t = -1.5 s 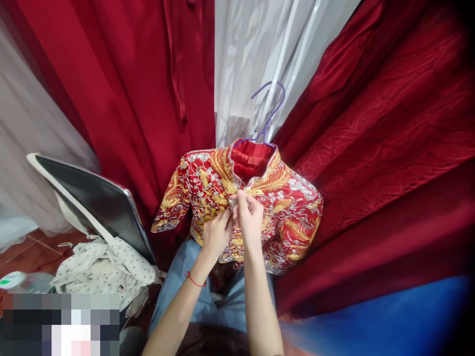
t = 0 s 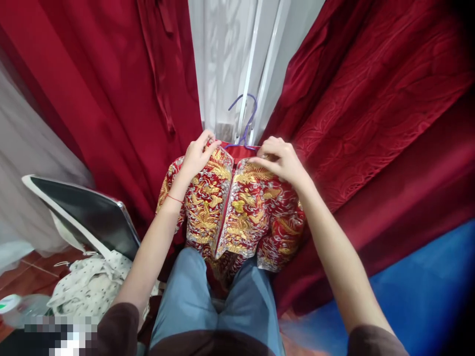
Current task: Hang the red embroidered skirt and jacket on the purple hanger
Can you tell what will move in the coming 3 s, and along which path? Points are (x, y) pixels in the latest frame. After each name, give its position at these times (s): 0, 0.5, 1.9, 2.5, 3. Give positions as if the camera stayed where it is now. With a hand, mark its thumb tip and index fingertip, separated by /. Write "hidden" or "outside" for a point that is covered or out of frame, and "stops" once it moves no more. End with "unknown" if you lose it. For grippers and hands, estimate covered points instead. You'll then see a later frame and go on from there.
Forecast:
left hand: (220, 143)/(218, 144) (193, 165)/(190, 161) unknown
right hand: (246, 162)/(257, 165) (256, 177)/(265, 165) (282, 267)/(290, 262) (306, 258)/(313, 266) (246, 226)/(243, 227)

